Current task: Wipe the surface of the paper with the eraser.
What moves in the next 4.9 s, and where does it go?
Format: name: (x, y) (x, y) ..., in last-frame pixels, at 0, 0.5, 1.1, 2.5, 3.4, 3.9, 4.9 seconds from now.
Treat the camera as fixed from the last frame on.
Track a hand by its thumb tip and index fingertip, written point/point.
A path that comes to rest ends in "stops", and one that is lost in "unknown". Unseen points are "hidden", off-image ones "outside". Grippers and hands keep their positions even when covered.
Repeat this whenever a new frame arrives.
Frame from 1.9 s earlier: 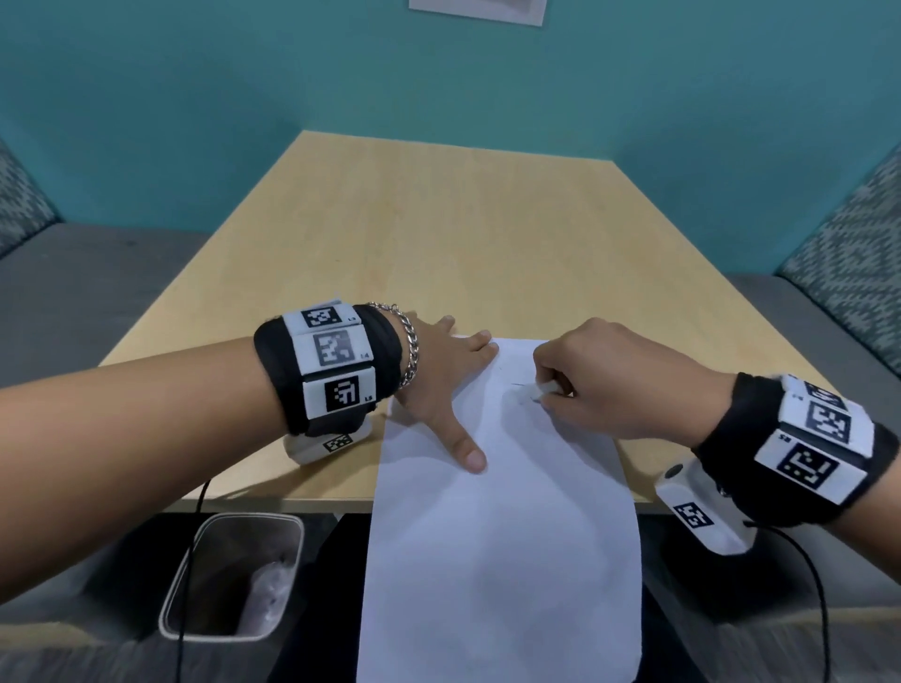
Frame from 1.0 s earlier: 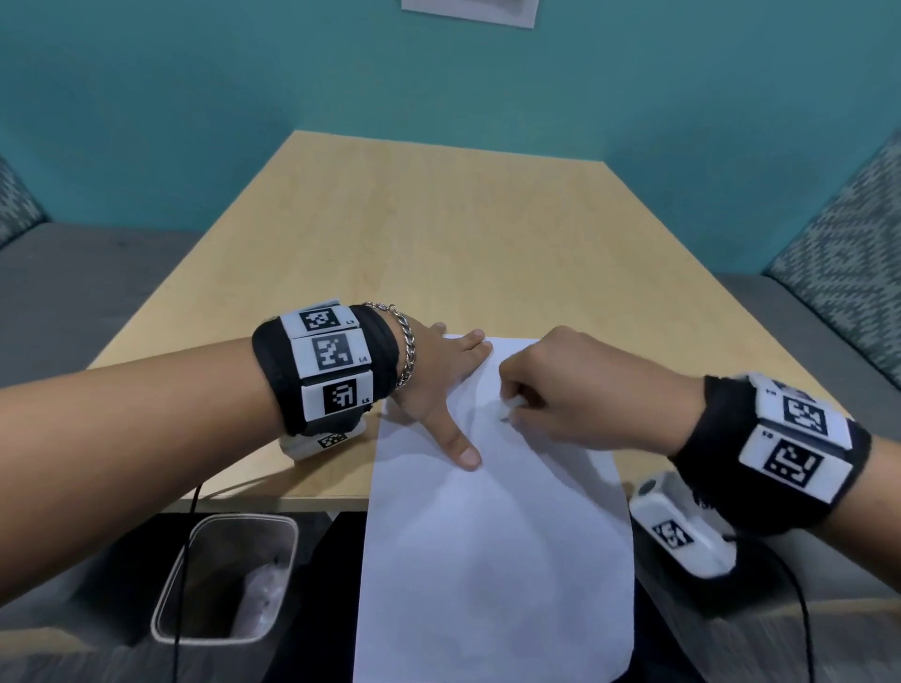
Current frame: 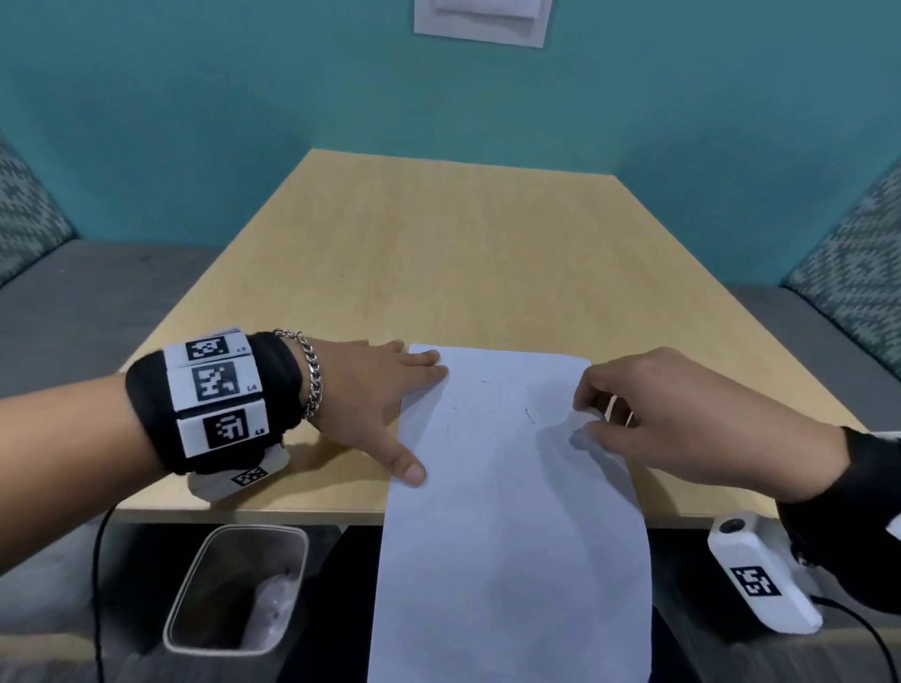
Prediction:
white sheet of paper: (512, 501) (526, 503) (525, 501) (528, 503) (556, 484) stops
small white eraser: (595, 415) (478, 394) (468, 402) (466, 416) (507, 403) (499, 433) (483, 427)
left hand: (421, 477)/(440, 364) (429, 488)/(449, 366) (428, 491)/(453, 366) (430, 490)/(457, 370) (449, 490)/(464, 362) (448, 489)/(463, 360) (447, 492)/(467, 368)
right hand: (578, 428)/(584, 421) (483, 399)/(476, 386) (480, 401)/(480, 405) (475, 419)/(465, 417) (518, 407)/(515, 404) (503, 439)/(515, 434) (495, 426)/(488, 418)

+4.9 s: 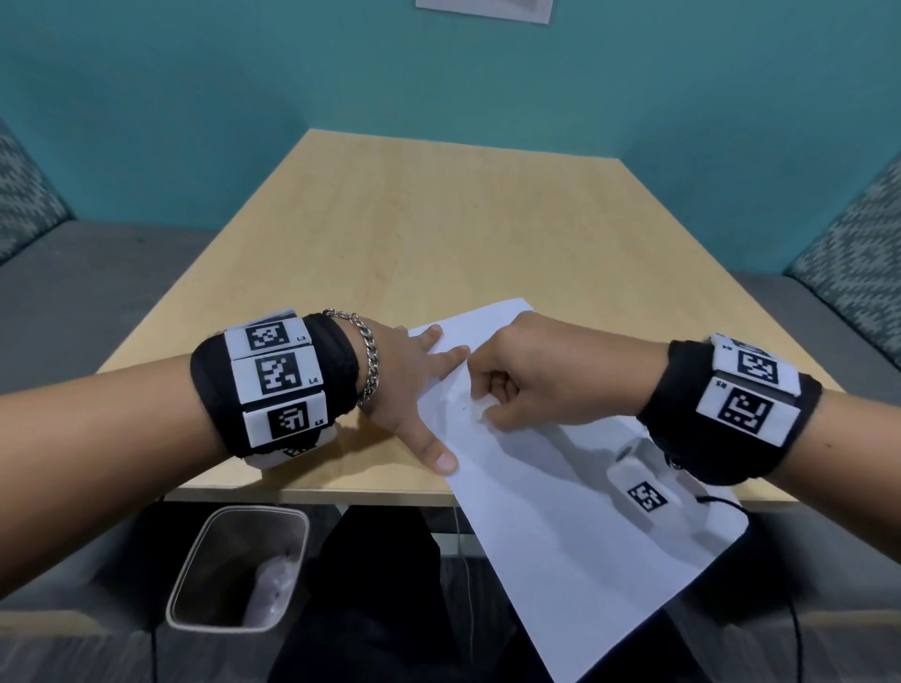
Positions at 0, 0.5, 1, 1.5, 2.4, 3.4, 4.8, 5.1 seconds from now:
white sheet of paper: (558, 465) (554, 467) (517, 470) (519, 466) (518, 466) (518, 466) (519, 466) (479, 472)
small white eraser: (484, 408) (502, 390) (564, 393) (513, 380) (515, 414) (514, 421) (499, 378) (573, 399)
left hand: (448, 472)/(468, 350) (449, 470)/(465, 345) (428, 423)/(467, 319) (453, 461)/(470, 333) (451, 462)/(475, 337) (448, 462)/(475, 337) (453, 458)/(469, 332) (418, 453)/(468, 329)
right hand: (496, 407)/(489, 400) (509, 397)/(506, 392) (570, 395)/(575, 391) (521, 380)/(510, 373) (525, 419)/(514, 411) (519, 424)/(512, 415) (506, 382)/(504, 373) (577, 401)/(565, 394)

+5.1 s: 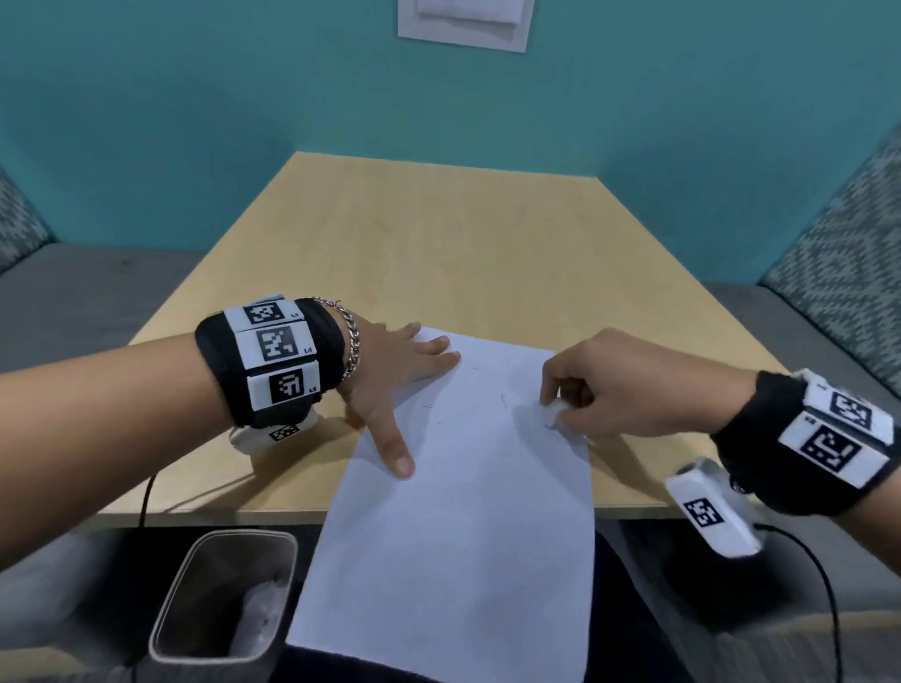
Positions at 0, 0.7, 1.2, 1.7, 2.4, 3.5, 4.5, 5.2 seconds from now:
small white eraser: (556, 413) (493, 400) (505, 417) (515, 407) (514, 431) (543, 421) (526, 413) (525, 407)
left hand: (406, 470)/(453, 346) (455, 474)/(487, 356) (453, 477)/(478, 352) (455, 479)/(491, 359) (454, 477)/(482, 350) (458, 474)/(454, 364) (462, 475)/(506, 364) (459, 476)/(506, 366)
right hand: (560, 414)/(549, 407) (498, 401)/(485, 394) (507, 423)/(498, 411) (523, 414)/(519, 407) (518, 436)/(512, 430) (541, 421)/(541, 413) (540, 412)/(546, 420) (539, 407)/(550, 415)

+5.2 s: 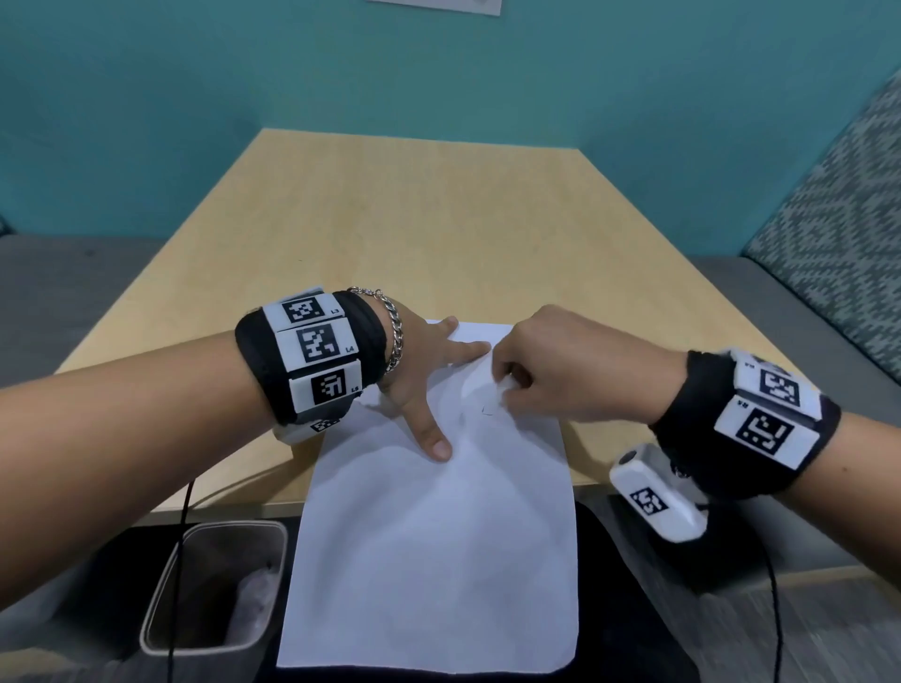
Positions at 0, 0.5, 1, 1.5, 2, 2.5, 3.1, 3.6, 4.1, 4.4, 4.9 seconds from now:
white sheet of paper: (441, 477) (388, 477) (386, 477) (388, 478) (388, 477) (386, 478) (392, 476) (442, 464) (468, 449) stops
small white eraser: (504, 387) (527, 409) (509, 410) (515, 388) (500, 408) (479, 366) (518, 385) (531, 387) (456, 383) (423, 382) (419, 412)
left hand: (438, 460)/(486, 346) (432, 450)/(460, 344) (445, 468)/(469, 341) (448, 470)/(472, 343) (447, 471)/(470, 344) (442, 467)/(459, 338) (450, 461)/(453, 331) (349, 458)/(391, 342) (390, 461)/(401, 340) (390, 466)/(411, 341) (389, 469)/(410, 348)
right hand: (518, 387)/(529, 395) (528, 409)/(531, 411) (510, 414)/(501, 405) (524, 388)/(524, 391) (511, 411)/(516, 417) (491, 361)/(468, 364) (527, 381)/(514, 389) (533, 388)/(527, 391) (455, 381)/(452, 372) (420, 381)/(418, 373) (424, 414)/(417, 405)

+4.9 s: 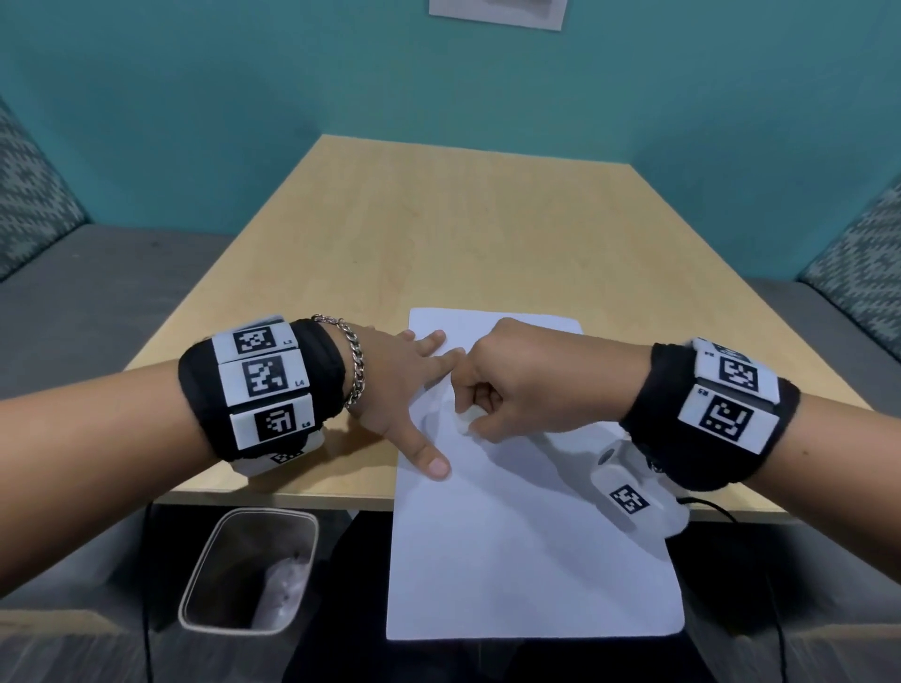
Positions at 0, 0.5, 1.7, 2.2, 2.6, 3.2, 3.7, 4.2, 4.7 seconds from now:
small white eraser: (470, 418) (479, 404) (491, 432) (473, 394) (491, 370) (547, 428) (480, 400) (502, 424) (486, 393)
left hand: (440, 472)/(461, 354) (441, 474)/(465, 350) (442, 476)/(466, 351) (439, 474)/(466, 358) (441, 473)/(461, 347) (457, 482)/(463, 357) (451, 489)/(459, 346) stops
right hand: (476, 421)/(469, 411) (479, 407)/(471, 396) (492, 437)/(489, 427) (481, 398)/(482, 394) (498, 368)/(491, 363) (558, 429)/(547, 429) (491, 404)/(474, 395) (504, 428)/(489, 423) (493, 393)/(482, 387)

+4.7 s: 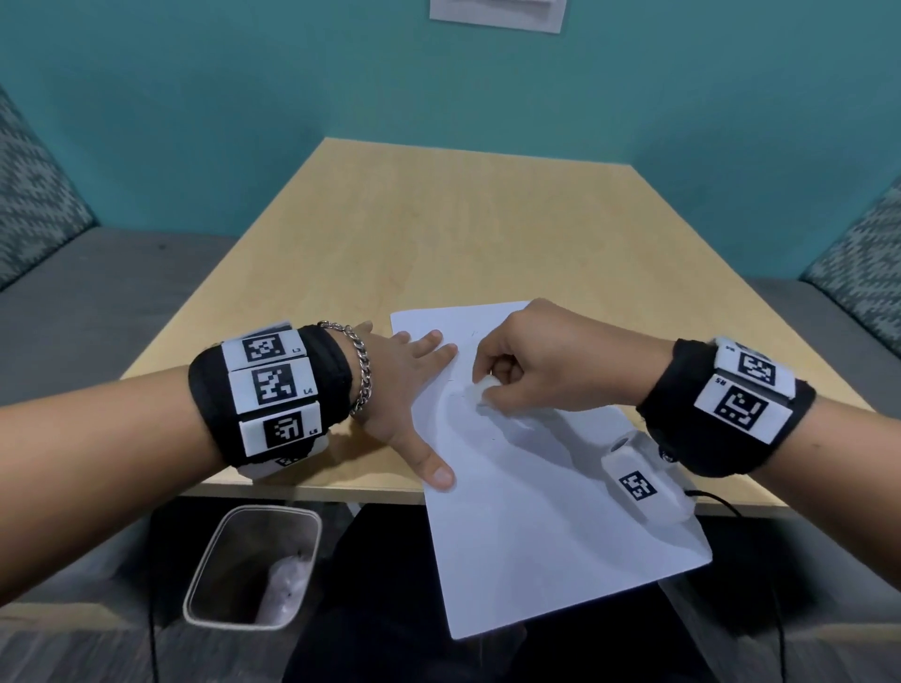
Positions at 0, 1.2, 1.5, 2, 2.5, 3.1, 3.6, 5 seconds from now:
small white eraser: (483, 389) (455, 390) (496, 393) (500, 404) (473, 398) (482, 412) (477, 412) (505, 437)
left hand: (448, 480)/(451, 343) (449, 482)/(449, 341) (445, 482)/(442, 336) (441, 483)/(448, 355) (441, 484)/(451, 358) (442, 483)/(452, 359) (435, 489)/(453, 372) (436, 493)/(452, 374)
right hand: (489, 389)/(479, 383) (459, 392)/(446, 388) (503, 393)/(491, 387) (501, 405)/(496, 398) (484, 395)/(475, 394) (482, 411)/(474, 408) (480, 411)/(476, 407) (507, 435)/(494, 432)

